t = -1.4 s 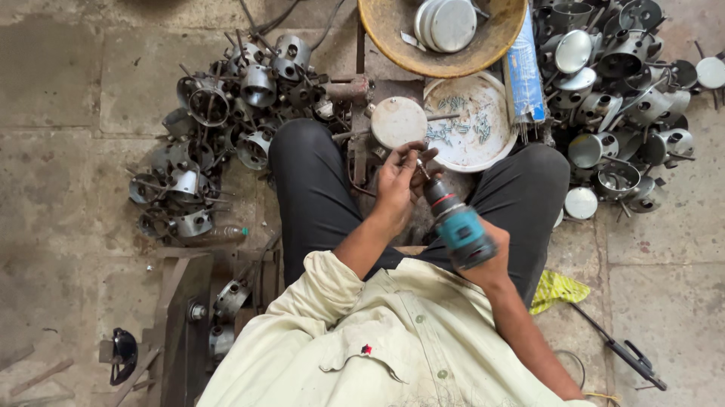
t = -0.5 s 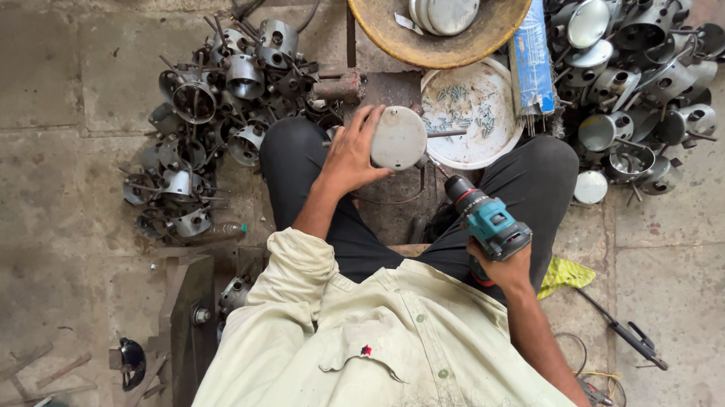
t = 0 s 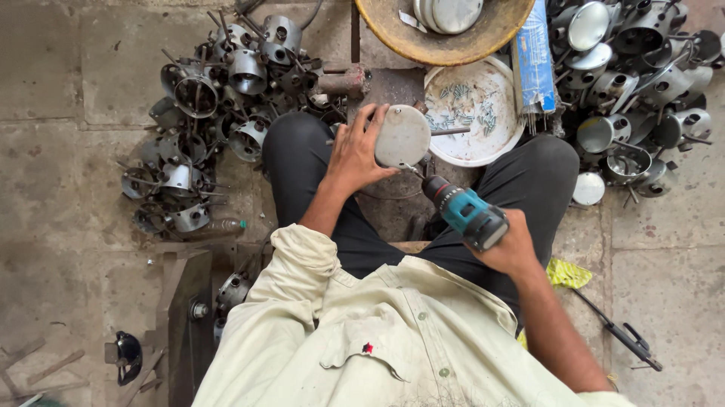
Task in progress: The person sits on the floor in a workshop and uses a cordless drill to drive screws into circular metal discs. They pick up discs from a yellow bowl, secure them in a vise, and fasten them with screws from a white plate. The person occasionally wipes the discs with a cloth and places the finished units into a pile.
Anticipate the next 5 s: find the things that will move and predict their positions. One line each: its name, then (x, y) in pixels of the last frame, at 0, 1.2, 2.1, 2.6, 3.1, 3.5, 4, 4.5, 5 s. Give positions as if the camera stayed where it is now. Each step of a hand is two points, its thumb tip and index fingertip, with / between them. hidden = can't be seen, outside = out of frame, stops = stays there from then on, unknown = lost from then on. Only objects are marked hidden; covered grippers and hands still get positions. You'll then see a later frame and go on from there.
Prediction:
teal cordless drill: (468, 215) (434, 123) (427, 113) (423, 115) (432, 112) (462, 78) (450, 81) (408, 66) (418, 62)
metal housing with disc lid: (401, 137) (396, 126) (390, 123) (388, 124) (390, 126) (399, 124) stops
left hand: (395, 173)/(384, 105) (393, 163)/(383, 95) (391, 158)/(380, 91) (389, 158)/(380, 94) (391, 157)/(378, 93) (392, 128)/(379, 93) (390, 122)/(380, 96) (385, 113)/(378, 97) (384, 114)/(377, 97)
right hand: (466, 240)/(475, 230) (468, 141)/(481, 135) (460, 130)/(455, 112) (463, 129)/(466, 120) (461, 130)/(449, 111) (470, 109)/(465, 90) (461, 113)/(456, 97) (448, 85)/(452, 79) (452, 82)/(445, 74)

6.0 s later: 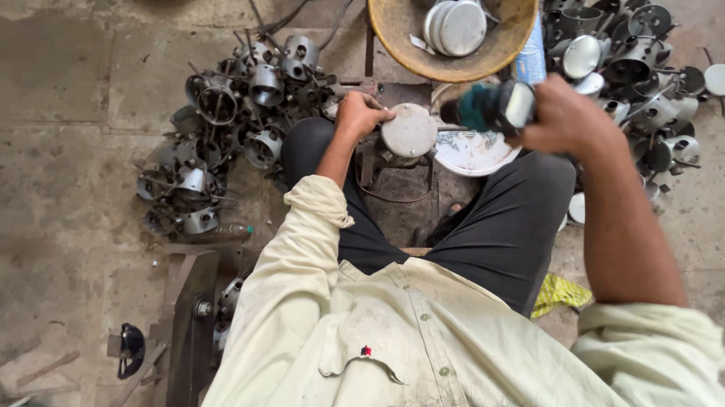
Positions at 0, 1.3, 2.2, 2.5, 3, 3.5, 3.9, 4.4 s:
teal cordless drill: (494, 107) (465, 139) (424, 115) (424, 110) (528, 141) (481, 294) (482, 289) (511, 303)
metal housing with disc lid: (409, 131) (405, 126) (396, 131) (396, 127) (407, 127) (421, 154) (428, 190) (438, 207)
left hand: (392, 115)/(381, 112) (405, 156)/(385, 100) (402, 161)/(389, 103) (402, 158)/(389, 100) (407, 163)/(389, 95) (388, 179)/(413, 132) (403, 202)/(442, 165) (433, 220)/(473, 173)
right hand: (515, 135)/(508, 113) (479, 170)/(473, 152) (460, 134)/(462, 116) (460, 134)/(466, 125) (536, 182)/(535, 147) (515, 317)/(503, 263) (522, 314)/(506, 253) (470, 267)/(551, 184)

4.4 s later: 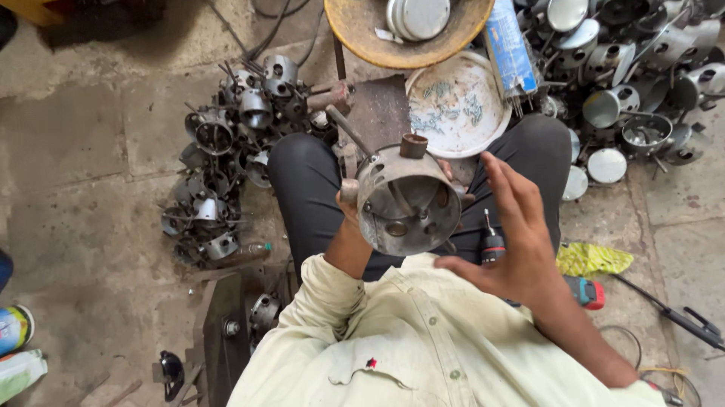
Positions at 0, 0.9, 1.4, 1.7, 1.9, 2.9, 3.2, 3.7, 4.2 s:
metal housing with disc lid: (406, 201) (425, 201) (405, 200) (409, 201) (410, 197) (641, 136) (619, 125) hidden hidden
open perforated metal housing: (258, 168) (258, 168) (258, 168) (258, 168) (258, 168) (258, 168) (258, 168) (258, 168) (236, 173)
left hand: (400, 216)/(437, 162) (369, 199)/(397, 147) (379, 196)/(381, 173) (365, 230)/(401, 149) (376, 222)/(399, 139) (257, 197)/(241, 187) (254, 234)/(250, 237) (274, 198)/(263, 191) (246, 174)/(240, 168)
right hand: (435, 259)/(492, 164) (406, 249)/(464, 150) (382, 254)/(454, 158) (406, 255)/(455, 159) (402, 254)/(455, 154) (617, 139)/(634, 137) (586, 152)/(592, 158) (566, 179)/(571, 167) (567, 230)/(564, 224)

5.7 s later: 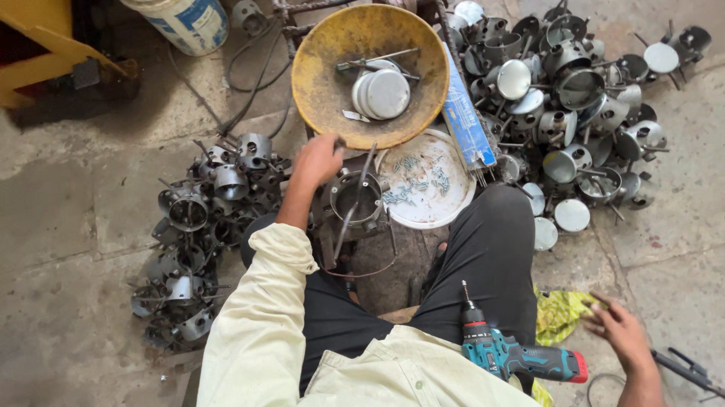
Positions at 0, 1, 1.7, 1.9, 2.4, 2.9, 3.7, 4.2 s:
round metal disc: (387, 94) (390, 84) (393, 167) (450, 195) (456, 219) (461, 196) (372, 185) (346, 176)
yellow-green striped cloth: (560, 314) (573, 293) (591, 288) (492, 291) (470, 315) (484, 304) (530, 275) (539, 256)
left hand: (342, 149)/(340, 141) (384, 110)/(391, 57) (360, 148)/(412, 139) (434, 169)/(475, 172) (452, 185)/(489, 191) (440, 187)/(438, 178) (349, 169)/(353, 166) (323, 158)/(316, 144)
right hand: (589, 297)/(583, 282) (612, 284)/(596, 274) (615, 230)/(623, 198) (502, 232)/(514, 183) (457, 254)/(481, 196) (492, 256)/(498, 219) (649, 255)/(645, 234) (596, 276)/(612, 259)

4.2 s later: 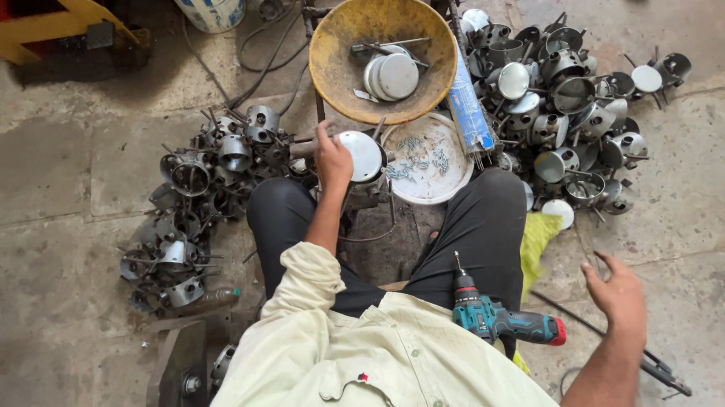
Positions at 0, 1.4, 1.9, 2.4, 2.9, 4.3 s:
teal cordless drill: (489, 319) (475, 303) (513, 231) (508, 224) (472, 231) (456, 226)
left hand: (336, 137)/(330, 123) (357, 192)/(359, 132) (416, 191)/(428, 181) (419, 180)/(421, 177) (378, 179)/(382, 175) (375, 182)/(334, 146)
right hand: (585, 266)/(600, 253) (495, 331)/(478, 277) (491, 254)/(489, 229) (487, 244)/(485, 222) (452, 254)/(452, 210) (437, 251)/(435, 223)

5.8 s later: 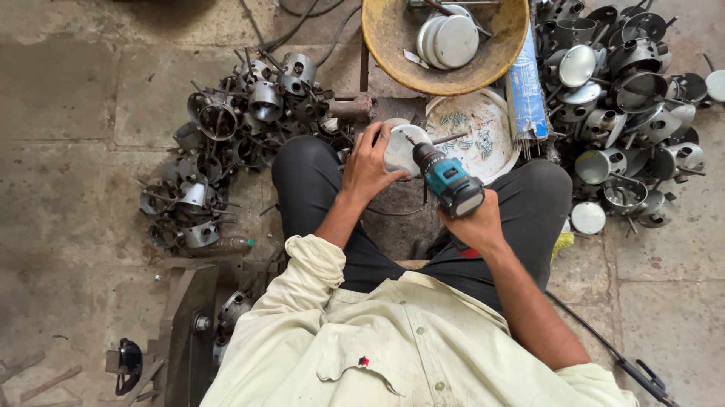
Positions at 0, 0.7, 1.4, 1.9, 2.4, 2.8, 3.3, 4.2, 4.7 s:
teal cordless drill: (451, 183) (446, 151) (418, 78) (413, 73) (411, 74) (408, 72) (406, 74) (596, 215) (594, 206)
round metal disc: (404, 149) (404, 148) (404, 132) (404, 131) (404, 130) (403, 131) (403, 132) (416, 147) (416, 147)
left hand: (407, 177)/(387, 124) (408, 173)/(388, 120) (409, 154)/(387, 114) (410, 152)/(388, 114) (408, 153)/(382, 113) (408, 153)/(380, 113) (410, 153)/(384, 118) (490, 183)/(511, 168) (497, 163)/(499, 163)
right hand: (442, 209)/(450, 196) (450, 184)/(458, 166) (442, 107)/(435, 92) (438, 101)/(430, 92) (439, 99)/(436, 92) (439, 94)/(445, 82) (426, 84)/(427, 67) (568, 235)/(557, 210) (579, 220)/(564, 198)

